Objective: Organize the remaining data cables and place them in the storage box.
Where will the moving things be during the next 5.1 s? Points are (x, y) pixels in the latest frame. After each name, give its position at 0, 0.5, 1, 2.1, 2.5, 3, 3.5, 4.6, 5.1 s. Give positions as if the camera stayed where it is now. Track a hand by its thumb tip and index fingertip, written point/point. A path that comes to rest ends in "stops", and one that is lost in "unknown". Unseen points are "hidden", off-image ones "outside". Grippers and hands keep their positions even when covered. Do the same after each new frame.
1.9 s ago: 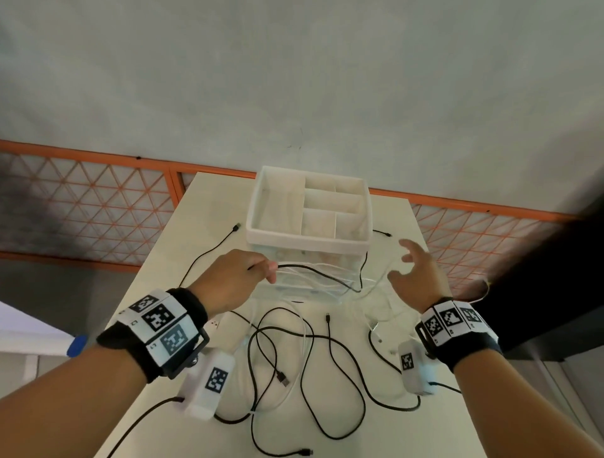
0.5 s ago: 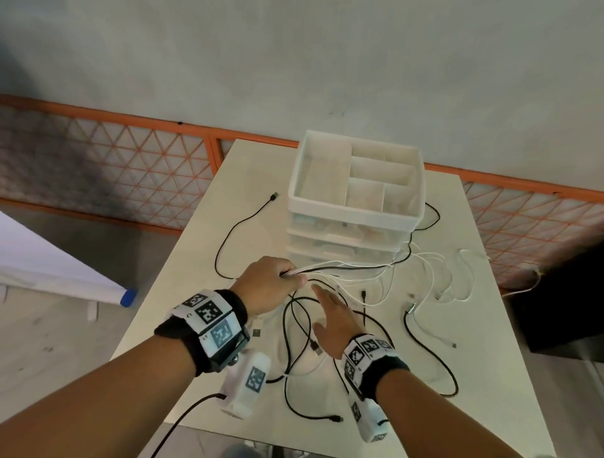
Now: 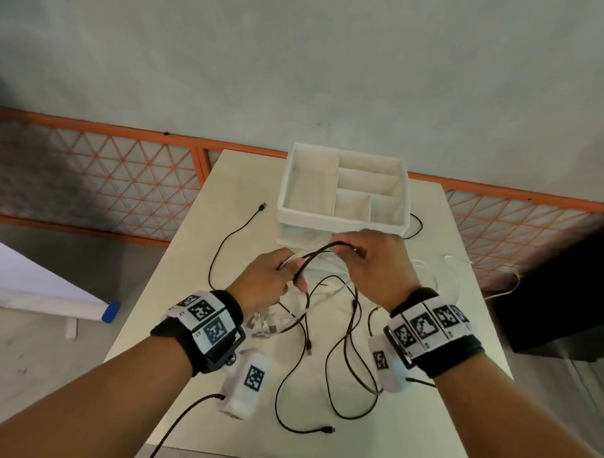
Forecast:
bundle of black and white data cables: (307, 264) (333, 250) (342, 251) (347, 259) (354, 213) (359, 209) (360, 236) (361, 278) (339, 277)
left hand: (298, 260)/(301, 273) (303, 236)/(308, 253) (319, 243)/(323, 259) (342, 262)/(327, 277) (348, 202)/(331, 223) (351, 200)/(337, 223) (351, 225)/(330, 233) (315, 269)/(295, 290) (279, 291)/(270, 308)
right hand: (336, 245)/(328, 246) (374, 207)/(368, 201) (396, 158)/(389, 147) (459, 94)/(440, 109) (452, 202)/(438, 206) (504, 190)/(487, 186) (504, 188)/(497, 163) (406, 285)/(406, 285) (399, 282)/(406, 254)

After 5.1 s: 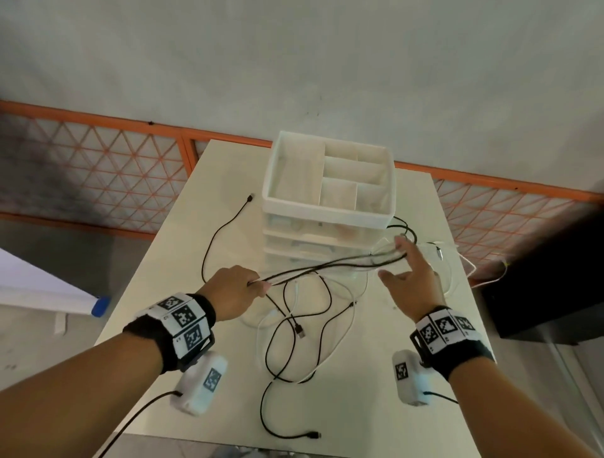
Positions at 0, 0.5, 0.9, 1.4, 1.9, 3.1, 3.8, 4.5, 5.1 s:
bundle of black and white data cables: (326, 266) (330, 263) (315, 241) (321, 220) (334, 230) (337, 220) (352, 226) (335, 273) (320, 299)
left hand: (265, 281)/(256, 299) (281, 285)/(267, 292) (274, 257)/(271, 269) (293, 218)/(294, 227) (306, 233)/(303, 247) (297, 217)/(283, 232) (297, 185)/(306, 218) (272, 267)/(263, 287) (260, 317)/(255, 323)
right hand: (385, 271)/(393, 243) (305, 326)/(299, 306) (317, 261)/(314, 266) (338, 267)/(327, 276) (433, 167)/(429, 149) (423, 241)/(430, 210) (434, 232)/(423, 231) (391, 283)/(395, 263) (292, 378)/(289, 365)

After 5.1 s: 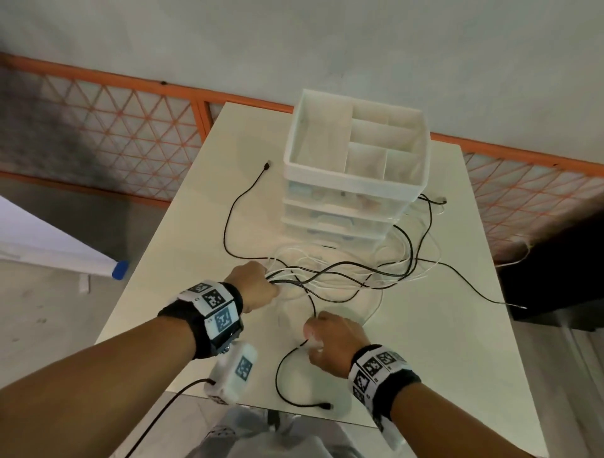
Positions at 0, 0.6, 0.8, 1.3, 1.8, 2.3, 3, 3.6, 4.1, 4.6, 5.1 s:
bundle of black and white data cables: (340, 272) (339, 280) (336, 276) (332, 219) (338, 212) (349, 195) (342, 219) (344, 216) (371, 228) (358, 257) (352, 247)
thin black data cable: (311, 302) (311, 302) (311, 302) (311, 302) (311, 302) (311, 302) (311, 302) (311, 302) (311, 302) (311, 302) (350, 296)
left hand: (278, 287)/(273, 292) (276, 310)/(269, 302) (270, 291)/(261, 289) (304, 215)/(294, 220) (320, 210)/(320, 217) (331, 158)/(308, 184) (299, 181)/(286, 203) (297, 168)/(291, 195) (351, 208)/(322, 234) (306, 248)/(287, 270) (315, 247)/(298, 261)
right hand: (308, 347)/(305, 334) (331, 327)/(329, 326) (360, 305)/(358, 300) (374, 247)/(370, 250) (368, 197)/(365, 202) (380, 188)/(381, 191) (484, 85)/(492, 84) (437, 258)/(432, 225) (394, 246)/(397, 248) (346, 317)/(334, 305) (350, 306)/(350, 311)

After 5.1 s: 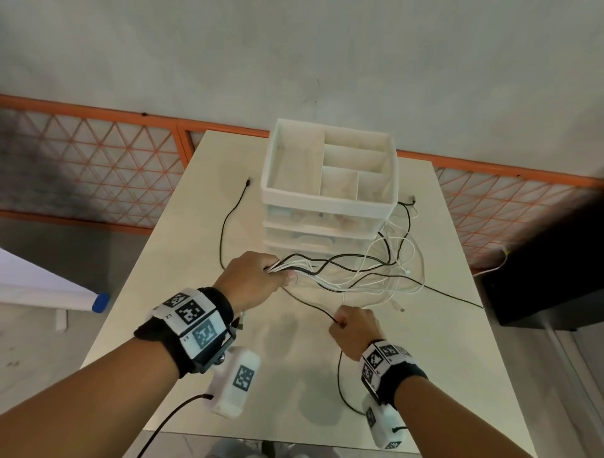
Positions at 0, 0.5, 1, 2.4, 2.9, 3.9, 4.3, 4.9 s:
bundle of black and white data cables: (330, 266) (331, 260) (313, 243) (323, 211) (319, 254) (352, 195) (342, 181) (326, 184)
thin black data cable: (328, 315) (369, 217) hidden hidden hidden hidden hidden hidden
left hand: (295, 269)/(279, 283) (291, 260)/(281, 277) (296, 234)/(289, 246) (289, 230)/(300, 237) (307, 238)/(287, 265) (337, 179)/(330, 214) (309, 155)/(302, 191) (287, 125)/(287, 161)
right hand: (335, 325)/(335, 329) (378, 222)/(372, 220) (329, 252)/(324, 219) (360, 213)/(359, 205) (303, 268)/(306, 261) (340, 201)/(370, 197) (380, 203)/(383, 191) (366, 269)/(366, 283)

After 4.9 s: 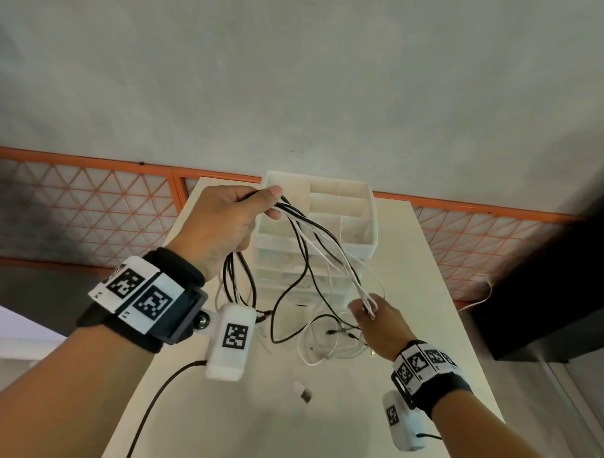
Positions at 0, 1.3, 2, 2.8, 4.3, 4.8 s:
bundle of black and white data cables: (311, 229) (312, 227) (289, 223) (321, 242) (308, 199) (319, 214)
left hand: (276, 183)/(276, 213) (291, 195)/(293, 221) (253, 172)/(256, 198) (264, 218)/(271, 260) (289, 162)/(253, 189) (306, 181)/(289, 217)
right hand: (353, 307)/(354, 320) (338, 284)/(340, 260) (334, 352)/(343, 308) (370, 248)/(366, 252) (334, 327)/(333, 301) (301, 258)/(302, 262)

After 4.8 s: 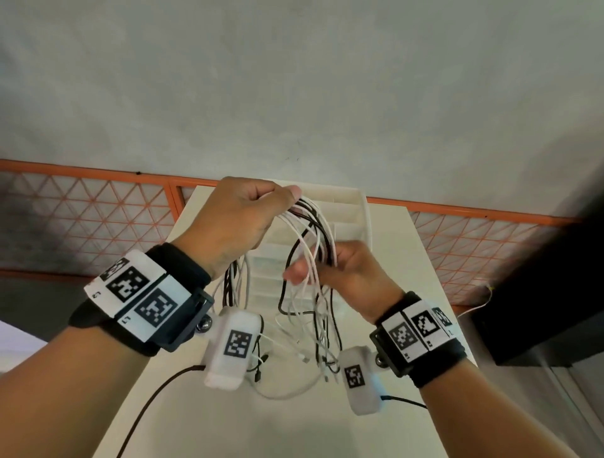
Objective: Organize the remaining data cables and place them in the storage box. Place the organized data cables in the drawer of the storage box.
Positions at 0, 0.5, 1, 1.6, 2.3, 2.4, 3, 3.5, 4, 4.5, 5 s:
bundle of black and white data cables: (310, 222) (304, 234) (293, 233) (328, 239) (332, 234) (333, 247) (320, 321) (301, 279) (292, 288) (299, 283) (299, 292)
left hand: (296, 189)/(279, 225) (285, 191)/(292, 218) (281, 194)/(290, 222) (285, 237)/(283, 283) (249, 229)/(242, 266) (247, 230)/(233, 266) (286, 266)/(266, 291) (309, 284)/(303, 281) (285, 295)/(285, 300) (267, 246)/(285, 266) (273, 250)/(285, 276)
right hand: (293, 266)/(293, 270) (336, 308)/(334, 289) (351, 301)/(349, 272) (376, 243)/(372, 253) (443, 182)/(435, 181) (433, 214)/(422, 209) (393, 315)/(376, 289) (296, 287)/(287, 269) (292, 294)/(273, 265) (290, 284)/(285, 263) (282, 301)/(275, 260)

